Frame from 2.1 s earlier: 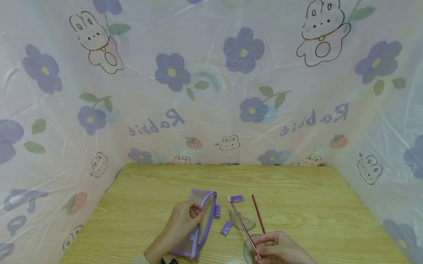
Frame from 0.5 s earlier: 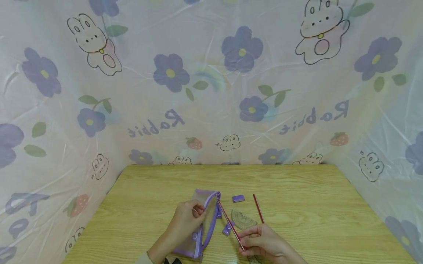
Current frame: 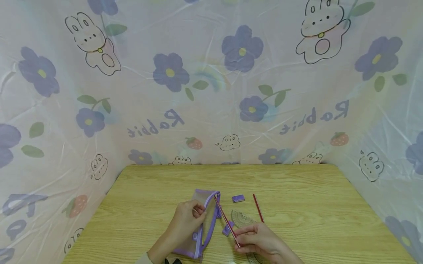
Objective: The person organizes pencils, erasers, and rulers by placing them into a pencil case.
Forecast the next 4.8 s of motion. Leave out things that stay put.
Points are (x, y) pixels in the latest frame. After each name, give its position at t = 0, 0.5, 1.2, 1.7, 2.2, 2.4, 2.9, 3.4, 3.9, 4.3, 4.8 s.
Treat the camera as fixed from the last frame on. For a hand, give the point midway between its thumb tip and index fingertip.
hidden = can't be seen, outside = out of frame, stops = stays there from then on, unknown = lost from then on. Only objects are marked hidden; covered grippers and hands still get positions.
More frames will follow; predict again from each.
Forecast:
red striped pencil: (227, 221) (224, 219) (220, 219) (218, 219) (215, 220) (214, 220) (213, 220) (211, 221) (210, 221) (209, 221) (207, 221)
right hand: (237, 240) (233, 237) (228, 235) (225, 234) (222, 233) (221, 233) (219, 232) (217, 231) (216, 231) stops

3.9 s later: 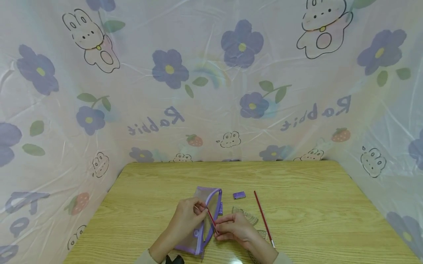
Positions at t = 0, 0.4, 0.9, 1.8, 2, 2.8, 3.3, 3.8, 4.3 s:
red striped pencil: (211, 218) (210, 218) (207, 218) (202, 225) stops
right hand: (216, 228) (215, 227) (214, 229) (211, 230) (211, 230) (215, 226) (220, 224) (230, 221) (237, 217)

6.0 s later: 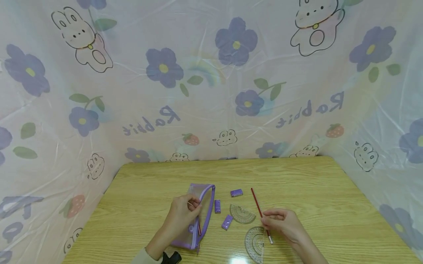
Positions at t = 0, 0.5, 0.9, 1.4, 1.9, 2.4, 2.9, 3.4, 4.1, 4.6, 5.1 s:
red striped pencil: (262, 216) (262, 216) (262, 216) (267, 216) (273, 215) (269, 215) (268, 215) (269, 209) (267, 201) (268, 204) (266, 206)
right hand: (264, 219) (269, 222) (270, 226) (269, 229) (270, 230) (270, 230) (270, 230) (271, 224) (271, 218) stops

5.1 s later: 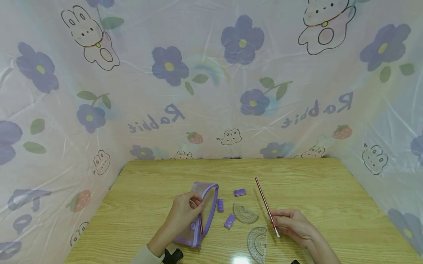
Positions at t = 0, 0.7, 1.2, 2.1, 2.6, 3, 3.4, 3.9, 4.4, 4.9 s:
red striped pencil: (267, 208) (264, 207) (261, 210) (250, 217) (247, 217) (243, 216) (239, 215) (235, 213) (231, 214) (226, 213)
right hand: (274, 220) (270, 219) (268, 224) (258, 231) (255, 232) (251, 230) (247, 228) (242, 224) (238, 225) (232, 224)

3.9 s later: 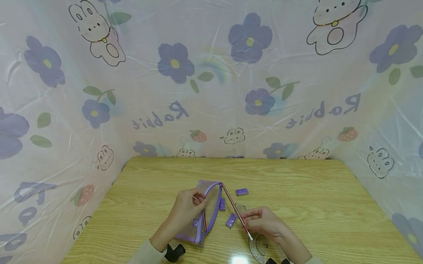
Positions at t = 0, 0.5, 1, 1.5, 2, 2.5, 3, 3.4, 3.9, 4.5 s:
red striped pencil: (237, 212) (233, 213) (228, 212) (224, 210) (222, 211) (219, 209) (216, 210) (213, 211) (209, 211) (204, 214)
right hand: (244, 224) (240, 224) (234, 223) (229, 219) (227, 219) (223, 218) (219, 217) (216, 216) (212, 217) (208, 218)

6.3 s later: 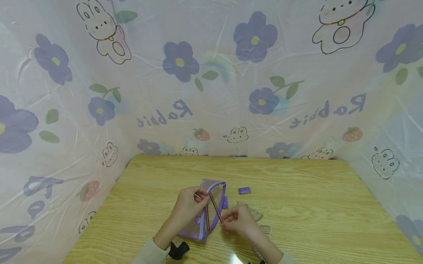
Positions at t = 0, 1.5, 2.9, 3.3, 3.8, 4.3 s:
red striped pencil: (217, 210) (216, 211) (214, 212) (211, 214) (206, 215) (205, 216)
right hand: (225, 226) (224, 234) (222, 230) (216, 227) (210, 226) (207, 227)

